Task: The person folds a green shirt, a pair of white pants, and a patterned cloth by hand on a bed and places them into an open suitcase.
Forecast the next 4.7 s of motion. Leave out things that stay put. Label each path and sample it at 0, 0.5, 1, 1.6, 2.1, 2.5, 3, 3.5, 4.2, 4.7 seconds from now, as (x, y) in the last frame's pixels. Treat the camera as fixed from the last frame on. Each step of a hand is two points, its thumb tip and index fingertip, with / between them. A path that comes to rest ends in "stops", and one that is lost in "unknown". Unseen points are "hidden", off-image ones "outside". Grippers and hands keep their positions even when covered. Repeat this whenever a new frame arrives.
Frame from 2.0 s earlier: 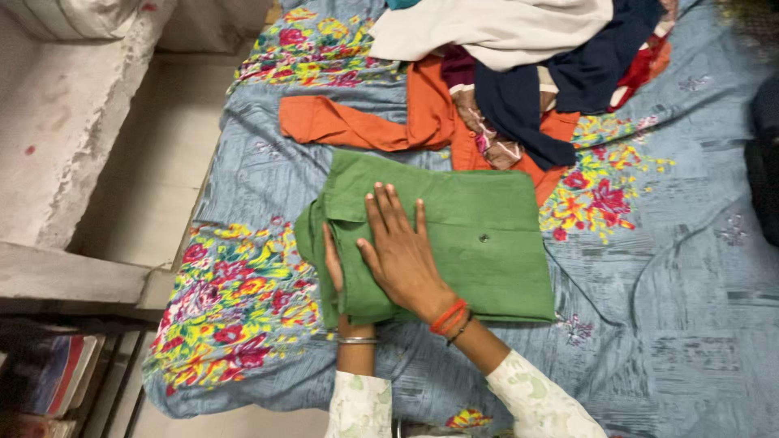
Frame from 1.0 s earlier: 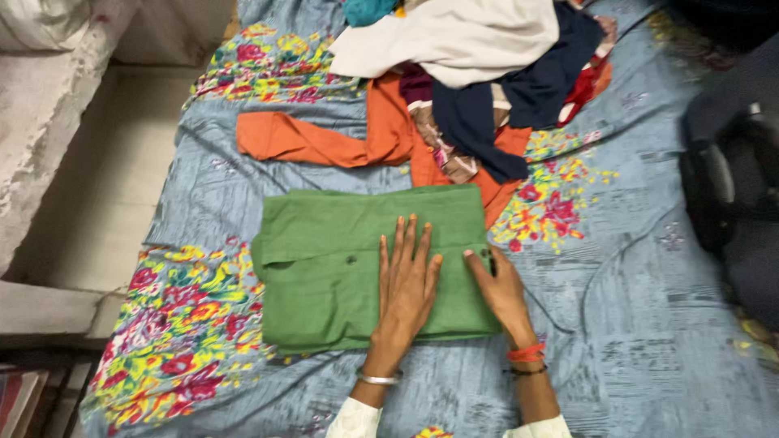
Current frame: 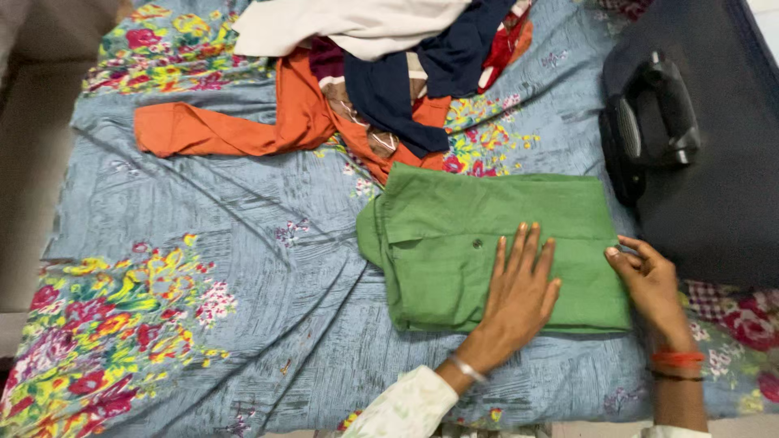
left hand: (559, 281)/(550, 238) (407, 332)/(428, 289) (421, 308)/(428, 274) (443, 283)/(435, 241) (393, 284)/(394, 257) (389, 219)/(383, 204) (392, 227)/(383, 224) (387, 228)/(382, 232) (396, 239)/(383, 246) (399, 217)/(383, 195)
right hand: (607, 251)/(612, 235) (542, 301)/(553, 261) (580, 303)/(606, 275) (525, 304)/(547, 262) (573, 305)/(577, 287) (421, 251)/(418, 231) (426, 256)/(430, 252) (434, 246)/(435, 241) (528, 229)/(532, 211) (553, 238)/(571, 216)

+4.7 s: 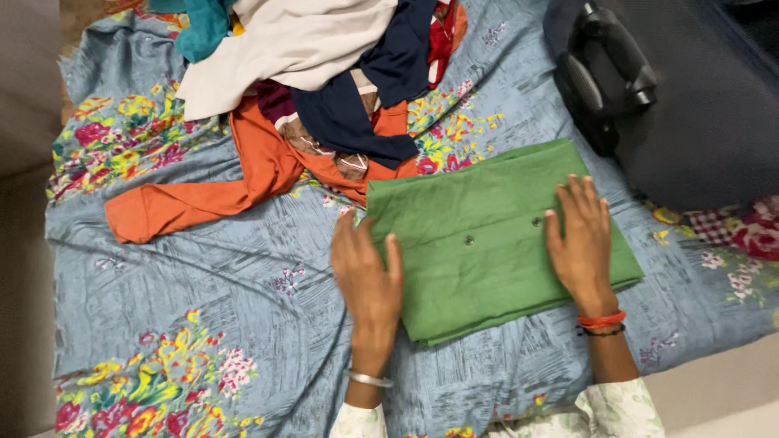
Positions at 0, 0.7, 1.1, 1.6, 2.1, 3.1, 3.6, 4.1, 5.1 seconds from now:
green button-up shirt: (497, 240) (497, 240) (497, 240) (497, 240) (497, 240) (481, 242) (489, 246) (547, 246) (504, 258)
left hand: (390, 236)/(368, 220) (430, 216)/(395, 189) (394, 207)/(376, 180) (376, 204)/(363, 179) (408, 226)/(386, 190) (465, 265)/(434, 225) (534, 226)/(501, 190) (599, 233)/(569, 194) (463, 254)/(477, 250)
right hand: (546, 213)/(558, 187) (515, 202)/(523, 159) (534, 189)/(544, 154) (565, 176)/(562, 159) (567, 195)/(560, 182) (578, 205)/(605, 193) (599, 210)/(582, 193) (676, 224)/(636, 186) (521, 270)/(518, 234)

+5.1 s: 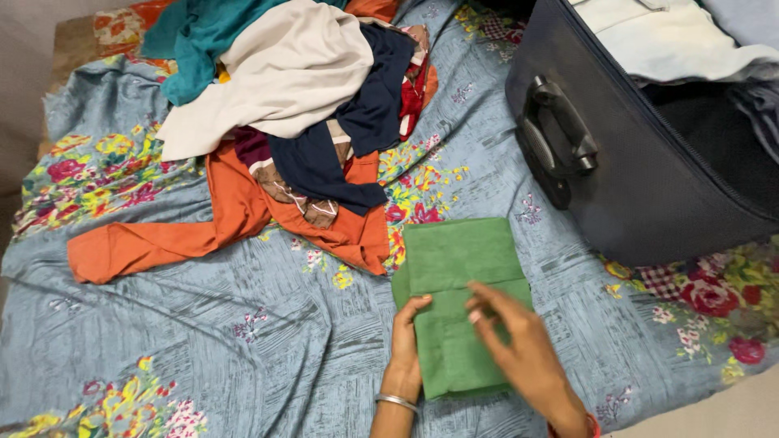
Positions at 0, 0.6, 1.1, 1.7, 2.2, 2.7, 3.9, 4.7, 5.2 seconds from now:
left hand: (425, 299)/(439, 295) (413, 304)/(412, 279) (400, 297)/(404, 277) (391, 293)/(396, 274) (396, 294)/(393, 283) (406, 303)/(401, 297) (462, 290)/(447, 253) (395, 297)/(388, 260) (453, 275)/(452, 238)
right hand: (475, 319)/(474, 284) (462, 313)/(477, 268) (520, 299)/(527, 272) (515, 310)/(521, 282) (516, 310)/(522, 282) (515, 311)/(522, 284) (463, 291)/(461, 253) (512, 337)/(530, 293) (458, 275)/(458, 240)

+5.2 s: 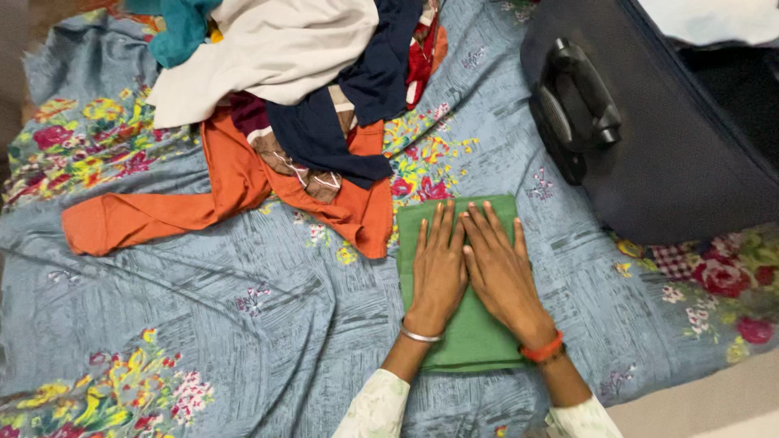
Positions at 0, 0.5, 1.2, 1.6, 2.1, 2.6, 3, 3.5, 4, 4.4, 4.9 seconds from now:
green button-up shirt: (464, 283) (464, 283) (465, 282) (476, 280) (511, 229) (478, 279) (485, 282) (475, 275) (484, 266) stops
left hand: (462, 250)/(460, 211) (454, 244)/(434, 208) (451, 258)/(441, 222) (482, 296)/(470, 258) (458, 238)/(457, 214) (389, 246)/(414, 244) (413, 270)/(420, 252) (407, 252)/(399, 230) (399, 229)/(401, 225) (404, 226)/(390, 203) (443, 283)/(441, 251)
right hand: (467, 251)/(467, 213) (463, 245)/(477, 210) (512, 269)/(541, 245) (503, 286)/(514, 259) (529, 260)/(545, 218) (512, 332)/(494, 300) (571, 317)/(548, 280) (539, 309)/(540, 263) (562, 225)/(555, 219) (555, 233)/(557, 210) (526, 291)/(518, 275)

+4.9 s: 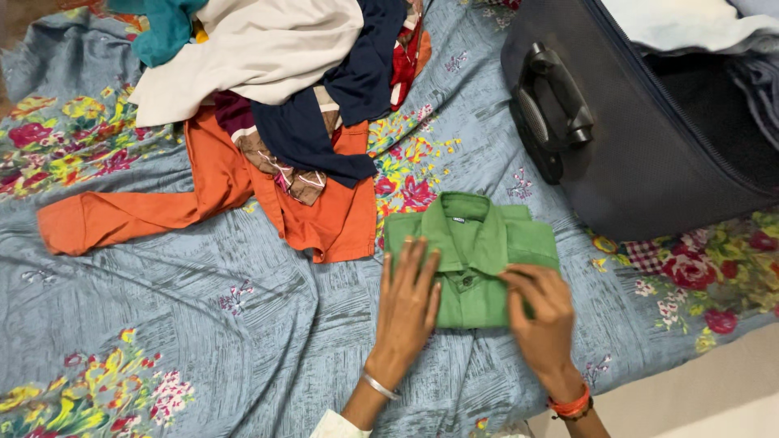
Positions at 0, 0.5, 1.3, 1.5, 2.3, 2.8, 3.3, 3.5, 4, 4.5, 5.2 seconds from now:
green button-up shirt: (470, 264) (468, 271) (670, 169) (731, 96) (671, 131) (685, 131) (689, 119) (696, 84) stops
left hand: (433, 282)/(431, 250) (419, 271)/(396, 256) (561, 111)/(554, 62) outside (661, 67)/(693, 45) (689, 77)/(710, 56) (641, 101)/(641, 78) (657, 78)/(655, 59) (498, 188)/(509, 139) (346, 206)/(332, 171) (321, 147)/(309, 124)
right hand: (513, 289)/(505, 273) (532, 259)/(543, 267) outside outside (743, 184)/outside (763, 154)/outside (731, 174)/(733, 196) outside/(775, 138) (541, 220)/(573, 164) (387, 241)/(382, 200) (326, 86)/(315, 45)

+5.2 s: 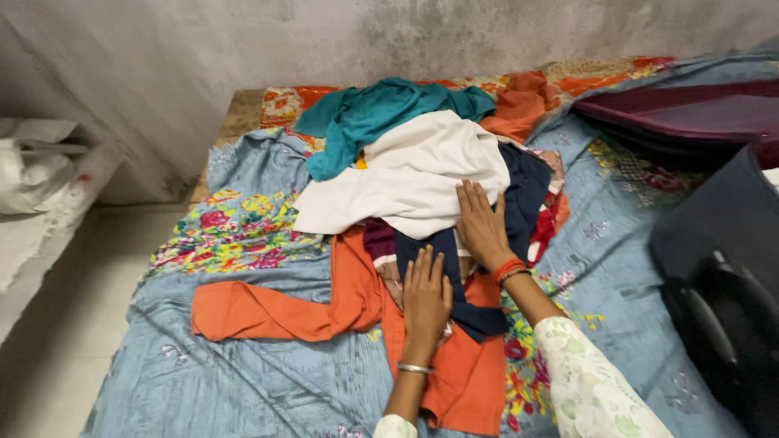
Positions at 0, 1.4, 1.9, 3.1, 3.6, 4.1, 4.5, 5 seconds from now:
white pants: (416, 174) (477, 371) (474, 379) (636, 393) (620, 383) (562, 394) (546, 413) (514, 376)
left hand: (445, 278)/(438, 253) (396, 388)/(403, 372) outside/(349, 421) (522, 374)/(490, 349) (514, 375)/(519, 370) (409, 329)/(416, 309) outside/(392, 409) (383, 319)/(369, 330)
right hand: (460, 221)/(461, 187) outside outside (755, 388)/outside outside/(594, 432) outside outside (545, 314)/(559, 284)

